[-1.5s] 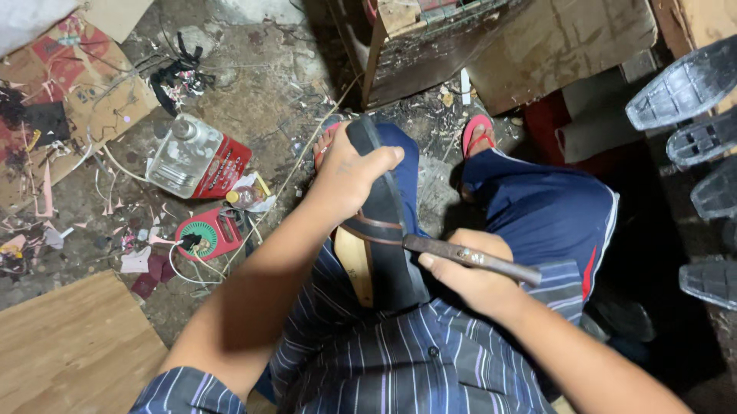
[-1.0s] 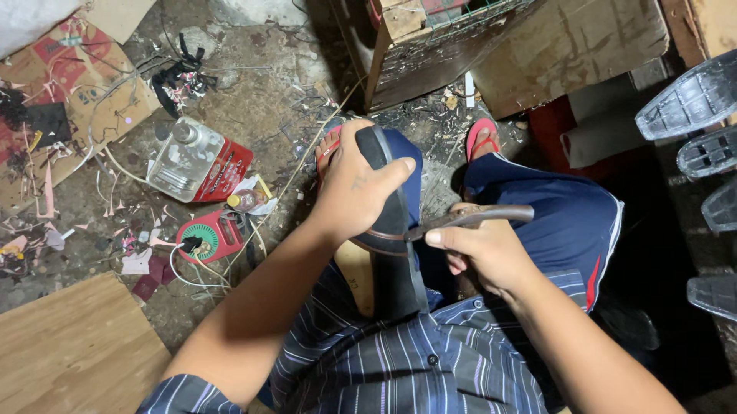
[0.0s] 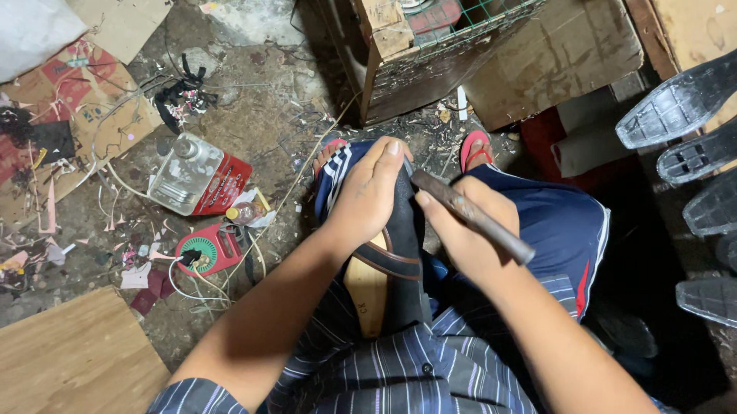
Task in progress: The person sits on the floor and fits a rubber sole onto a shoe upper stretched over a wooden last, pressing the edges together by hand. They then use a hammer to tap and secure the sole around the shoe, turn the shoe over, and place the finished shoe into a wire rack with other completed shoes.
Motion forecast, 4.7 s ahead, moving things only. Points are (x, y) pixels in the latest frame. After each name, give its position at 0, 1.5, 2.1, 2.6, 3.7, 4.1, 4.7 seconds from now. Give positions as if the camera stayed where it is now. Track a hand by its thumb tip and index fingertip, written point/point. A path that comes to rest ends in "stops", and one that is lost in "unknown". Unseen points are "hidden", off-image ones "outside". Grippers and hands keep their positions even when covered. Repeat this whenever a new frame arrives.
black loafer with rubber sole on wooden last: (391, 247) (508, 343) (491, 363) (446, 316) (485, 313) (507, 260) (379, 208)
cobbler's hammer with wooden handle: (470, 215) (671, 337) outside outside outside (673, 366) (473, 208)
left hand: (391, 146)/(406, 161) (549, 390)/(522, 297) outside/(595, 397) (512, 387)/(543, 368) (543, 370)/(570, 307) (519, 302)/(535, 231) (368, 109)/(385, 134)
right hand: (423, 202)/(446, 216) (609, 351)/(629, 318) outside (545, 410)/(594, 413) (539, 413)/outside (570, 337)/(593, 337) (419, 213)/(434, 217)

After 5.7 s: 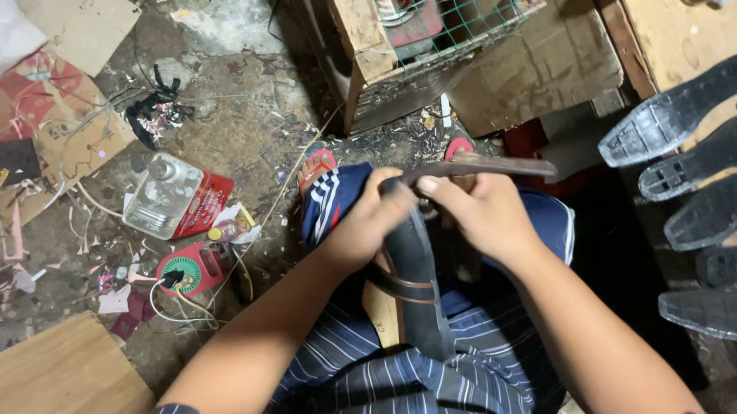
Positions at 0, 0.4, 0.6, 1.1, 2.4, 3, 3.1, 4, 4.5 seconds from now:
black loafer with rubber sole on wooden last: (405, 270) (503, 333) (493, 327) (507, 290) (449, 187) (477, 274) (487, 291) (494, 272) (500, 273)
cobbler's hammer with wooden handle: (472, 170) (639, 367) (616, 399) (650, 301) (510, 220) (557, 295) (602, 346) outside (514, 299)
left hand: (401, 188)/(411, 172) (530, 345)/(539, 300) (525, 338)/(526, 311) (473, 292)/(461, 254) (429, 195)/(413, 160) (457, 271)/(434, 241) (448, 281)/(423, 255) (454, 245)/(432, 226) (455, 254)/(437, 239)
right hand: (427, 184)/(430, 189) (573, 352)/(576, 347) (559, 387)/(565, 379) (584, 305)/(602, 309) (463, 218)/(496, 213) (519, 318)/(526, 304) (543, 359)/(540, 335) (567, 409)/(568, 365) (515, 350)/(534, 336)

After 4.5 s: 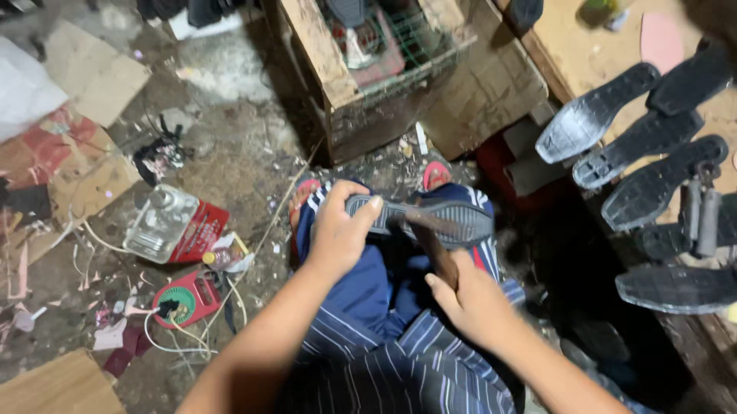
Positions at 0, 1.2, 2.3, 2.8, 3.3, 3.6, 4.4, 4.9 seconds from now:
black loafer with rubber sole on wooden last: (417, 220) (423, 237) (437, 227) (439, 225) (438, 231) (432, 228) (482, 268) (443, 272)
cobbler's hammer with wooden handle: (431, 241) (478, 245) (701, 372) (556, 271) (670, 315) (521, 323) hidden hidden
left hand: (377, 205)/(364, 196) (402, 270)/(414, 212) (448, 226)/(464, 198) (444, 232)/(464, 203) (449, 237)/(467, 206) (435, 265)/(462, 194) (468, 233)/(457, 204) (425, 238)/(451, 236)
right hand: (433, 283)/(451, 272) (486, 305)/(492, 306) (569, 312)/(573, 292) (546, 305)/(544, 308) (568, 294)/(572, 283) (512, 366)/(515, 371) (513, 356)/(487, 301) (483, 363)/(505, 340)

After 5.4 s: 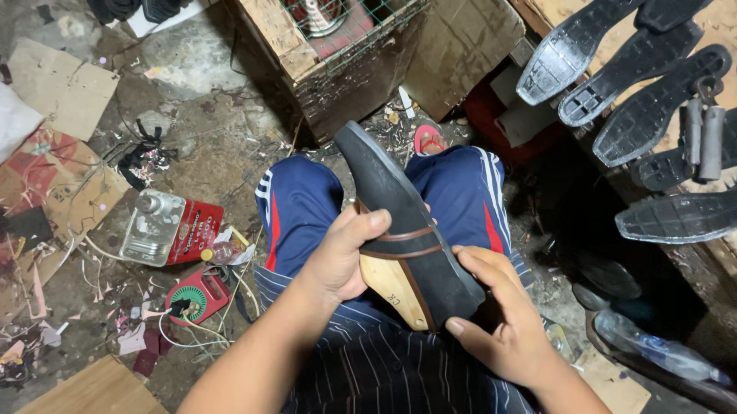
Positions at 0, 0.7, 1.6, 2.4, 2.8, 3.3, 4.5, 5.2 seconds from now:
black loafer with rubber sole on wooden last: (405, 233) (404, 237) (367, 234) (390, 241) (367, 220) (372, 216) (377, 251) (363, 262)
left hand: (384, 214)/(412, 197) (426, 241)/(407, 168) (402, 274)/(386, 194) (400, 237)/(408, 206) (361, 197)/(377, 176) (372, 196)/(375, 171) (397, 266)/(384, 216) (443, 317)/(381, 217)
right hand: (452, 325)/(460, 256) (432, 319)/(433, 255) (466, 313)/(490, 294) (453, 293)/(455, 266) (392, 254)/(394, 208) (402, 244)/(416, 232) (419, 281)/(421, 235) (414, 301)/(416, 246)

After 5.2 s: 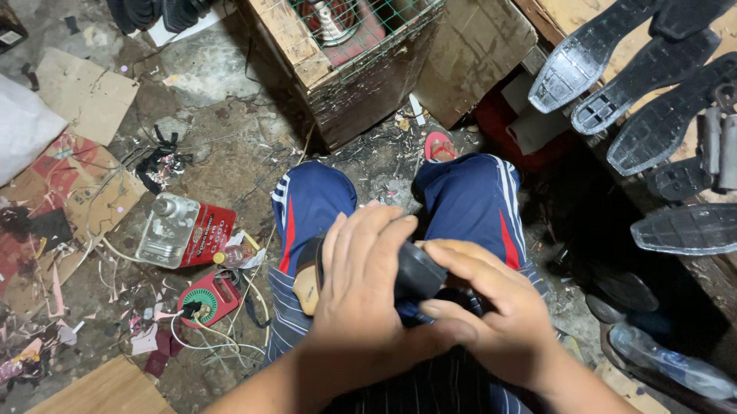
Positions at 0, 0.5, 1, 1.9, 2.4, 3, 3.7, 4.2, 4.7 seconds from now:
black loafer with rubber sole on wooden last: (380, 270) (340, 255) (348, 273) (331, 228) (326, 204) (320, 221) (363, 246) (372, 244) (376, 248)
cobbler's hammer with wooden handle: hidden (497, 307) (521, 318) (488, 265) (473, 251) (486, 265) (492, 316) (493, 321) (500, 335)
left hand: (460, 327)/(400, 226) (405, 293)/(386, 231) (399, 315)/(413, 276) (382, 265)/(390, 224) (379, 236)/(373, 181) (283, 110)/(280, 116) (289, 140)/(307, 154) (264, 151)/(286, 163) (264, 160)/(288, 165)
right hand: (429, 310)/(431, 255) (486, 329)/(516, 325) (464, 325)/(490, 308) (412, 273)/(452, 271) (394, 254)/(434, 257) (484, 274)/(496, 251) (481, 321)/(511, 326) (479, 325)/(508, 328) (519, 286)/(481, 294)

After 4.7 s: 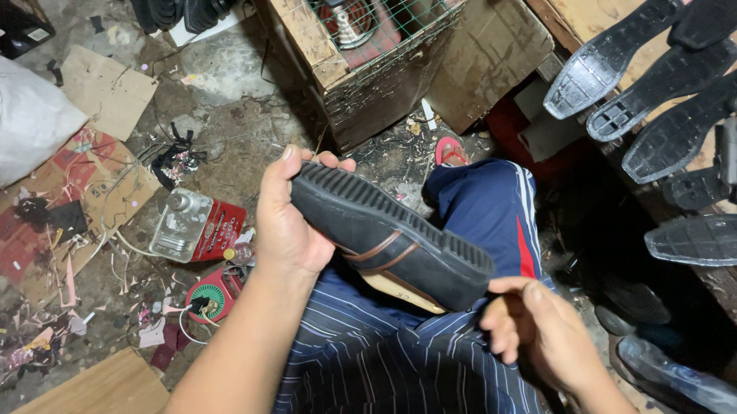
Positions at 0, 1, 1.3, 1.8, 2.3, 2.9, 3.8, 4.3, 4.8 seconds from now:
black loafer with rubber sole on wooden last: (391, 239) (429, 230) (430, 235) (439, 242) (450, 241) (425, 208) hidden hidden hidden
cobbler's hammer with wooden handle: (509, 332) (532, 370) (532, 370) (532, 370) (532, 370) hidden hidden hidden hidden
left hand: (288, 150)/(309, 156) (333, 196)/(343, 178) (331, 202)/(341, 178) (336, 207)/(366, 186) (344, 204)/(371, 193) (327, 140)/(352, 141) (457, 151)/(484, 153) (364, 6)/(382, 10) (368, 41)/(388, 42)
right hand: (530, 284)/(491, 292) (503, 285)/(517, 217) (498, 294)/(519, 216) (509, 292)/(501, 216) (526, 295)/(506, 226) (499, 273)/(477, 223) unknown

